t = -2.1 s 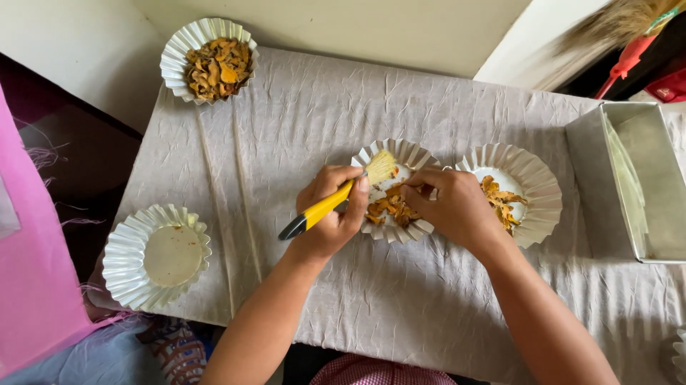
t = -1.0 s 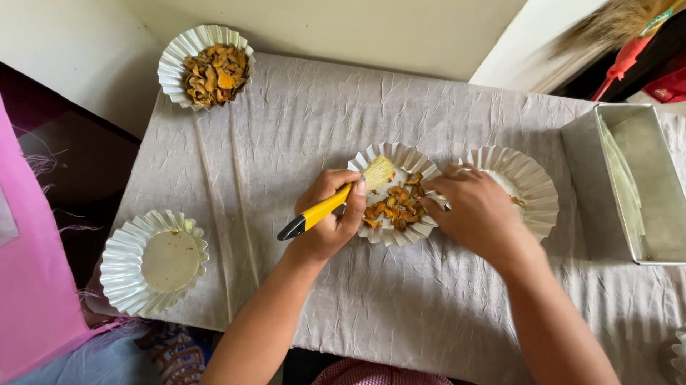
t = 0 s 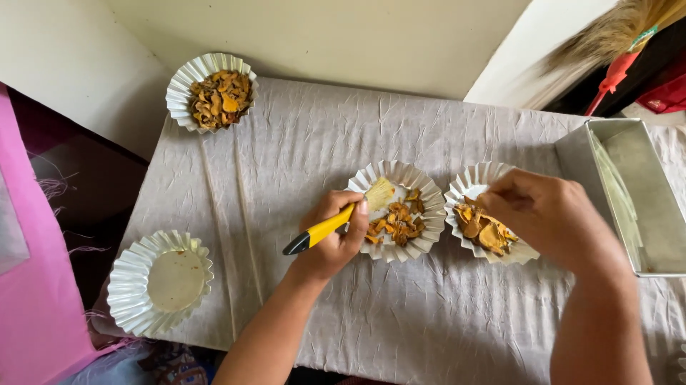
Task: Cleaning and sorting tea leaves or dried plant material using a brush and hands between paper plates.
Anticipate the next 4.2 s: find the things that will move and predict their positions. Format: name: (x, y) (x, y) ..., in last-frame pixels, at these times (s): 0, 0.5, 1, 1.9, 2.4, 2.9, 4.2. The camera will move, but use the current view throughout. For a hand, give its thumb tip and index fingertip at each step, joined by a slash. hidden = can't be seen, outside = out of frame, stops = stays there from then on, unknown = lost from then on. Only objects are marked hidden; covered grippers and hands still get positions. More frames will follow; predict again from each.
yellow-handled brush: (340, 219) (339, 218) (351, 232) (344, 226) (341, 226) (329, 216) (341, 223)
left hand: (363, 208)/(360, 200) (362, 204)/(358, 197) (377, 222)/(376, 215) (366, 213)/(360, 200) (364, 210)/(361, 202) (354, 203)/(353, 198) (364, 212)/(365, 207)
right hand: (486, 205)/(487, 208) (394, 214)/(394, 210) (411, 213)/(407, 209) (466, 205)/(477, 213) (391, 206)/(394, 206) (470, 203)/(468, 206) (419, 206)/(410, 213)

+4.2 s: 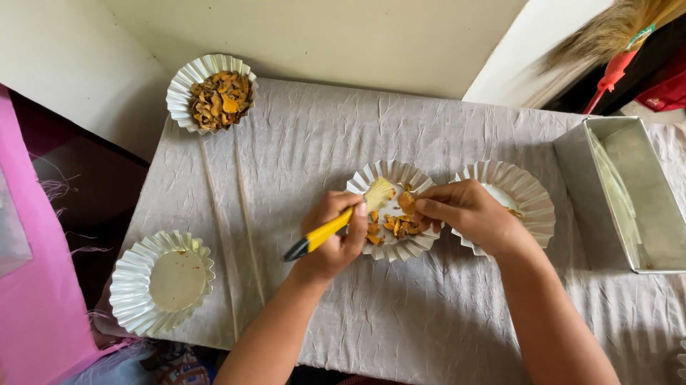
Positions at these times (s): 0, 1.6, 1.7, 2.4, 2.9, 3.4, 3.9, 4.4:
yellow-handled brush: (341, 221) (325, 213) (329, 217) (320, 213) (348, 216) (335, 208) stops
dried orange-brown slice: hidden hidden hidden hidden hidden hidden (399, 206) (446, 199)
left hand: (364, 210)/(364, 206) (351, 197)/(347, 192) (352, 198)/(348, 192) (345, 197)/(343, 190) (369, 206)/(369, 201) (360, 197)/(354, 186) (365, 205)/(362, 197) (359, 199)/(358, 192)

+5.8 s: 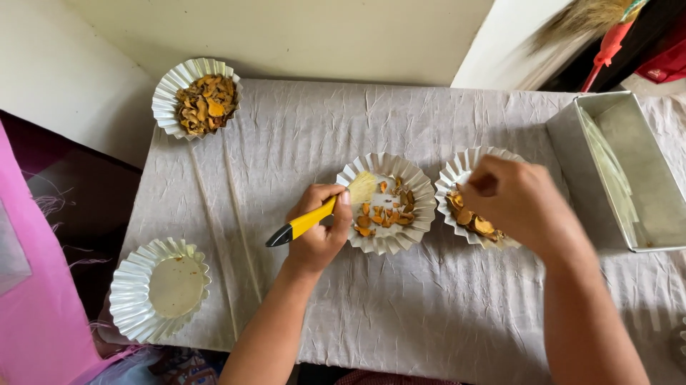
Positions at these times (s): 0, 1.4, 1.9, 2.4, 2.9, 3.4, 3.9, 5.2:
yellow-handled brush: (324, 211) (339, 222) (317, 208) (320, 190) (318, 191) (316, 194) (328, 217) (316, 209)
dried orange-brown slice: hidden (393, 186) (420, 176) hidden hidden hidden hidden hidden
left hand: (345, 196)/(343, 191) (362, 210)/(361, 204) (344, 197)/(343, 188) (342, 180)/(344, 177) (343, 181)/(343, 176) (341, 184)/(341, 176) (354, 206)/(353, 196) (340, 197)/(339, 186)
right hand: (458, 194)/(466, 196) (400, 190)/(395, 188) (431, 184)/(426, 180) (445, 197)/(439, 183) (386, 226)/(395, 222) (399, 223)/(396, 215) (396, 211)/(391, 198) (393, 209)/(395, 214)

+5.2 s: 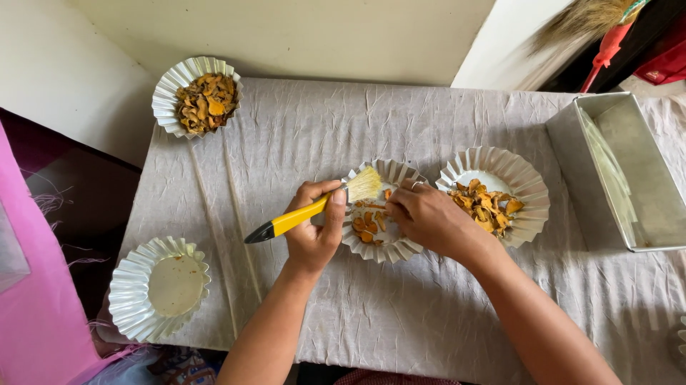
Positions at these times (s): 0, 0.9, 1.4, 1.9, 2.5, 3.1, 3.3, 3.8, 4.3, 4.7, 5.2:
yellow-handled brush: (315, 207) (330, 214) (326, 213) (331, 220) (323, 212) (319, 209) (321, 211) (318, 220) (327, 213) (315, 205) (314, 205)
dried orange-brown slice: hidden hidden hidden hidden hidden hidden (377, 231) (399, 204) hidden hidden hidden
left hand: (339, 195)/(338, 185) (353, 201)/(350, 192) (352, 201)/(347, 191) (356, 205)/(355, 200) (346, 198)/(342, 190) (345, 195)/(339, 185) (346, 196)/(341, 187) (348, 208)/(348, 202) (349, 201)/(346, 193) (339, 191)/(337, 182) (338, 191)/(334, 182)
right hand: (391, 208)/(393, 213) (435, 209)/(439, 204) (381, 225)/(390, 224) (404, 201)/(401, 198) (468, 191)/(452, 190) (373, 229)/(375, 222) (378, 230)/(383, 227) (403, 213)/(404, 208) (491, 210)/(492, 212) (397, 222)/(391, 216) (396, 232)/(394, 226)

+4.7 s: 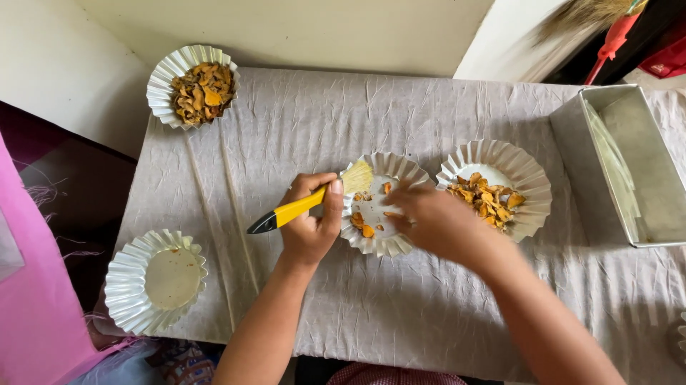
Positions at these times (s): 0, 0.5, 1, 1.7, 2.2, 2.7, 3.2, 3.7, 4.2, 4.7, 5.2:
yellow-handled brush: (312, 200) (311, 200) (314, 201) (350, 226) (327, 211) (325, 209) (341, 233) (333, 213) (332, 213) (327, 215) (324, 213)
dried orange-brown slice: hidden (390, 230) (388, 230) (404, 187) hidden hidden hidden hidden hidden hidden hidden
dried orange-brown slice: hidden hidden hidden hidden (394, 234) (388, 225) (396, 190) hidden hidden hidden hidden
left hand: (337, 185)/(334, 176) (336, 185)/(332, 176) (340, 186)/(335, 176) (371, 214)/(372, 208) (350, 199)/(348, 190) (352, 196)/(348, 188) (365, 218)/(366, 212) (358, 199)/(354, 193) (358, 199)/(354, 193) (353, 204)/(354, 196) (349, 200)/(344, 190)
right hand: (397, 217)/(391, 210) (396, 227)/(393, 221) (395, 224)/(391, 222) (411, 203)/(408, 203) (490, 196)/(495, 205) (390, 241)/(407, 239) (407, 197)/(403, 191) (444, 200)/(449, 199) (408, 204)/(409, 198) (402, 197)/(399, 202) (505, 189)/(491, 193)

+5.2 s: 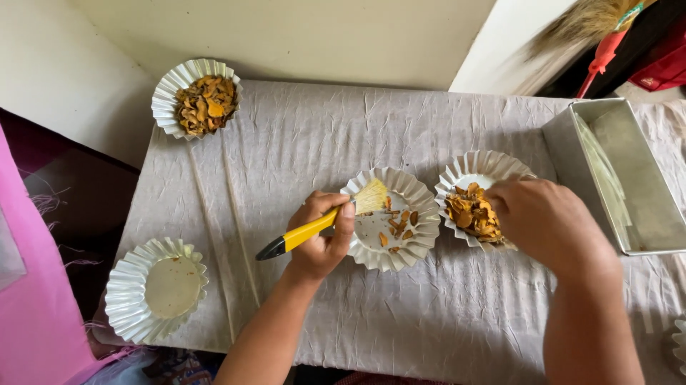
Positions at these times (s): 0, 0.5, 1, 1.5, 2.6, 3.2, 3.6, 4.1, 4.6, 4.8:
yellow-handled brush: (325, 221) (324, 222) (325, 231) (333, 219) (330, 221) (336, 219) (336, 209) (332, 206) (332, 208) (324, 218)
right hand: (500, 199)/(487, 204) (403, 235)/(401, 227) (401, 210)/(396, 202) (472, 205)/(469, 200) (394, 224)/(396, 220) (478, 213)/(482, 211) (411, 239)/(422, 235) (395, 225)/(401, 218) (391, 220)/(400, 223) (395, 212)/(395, 213)

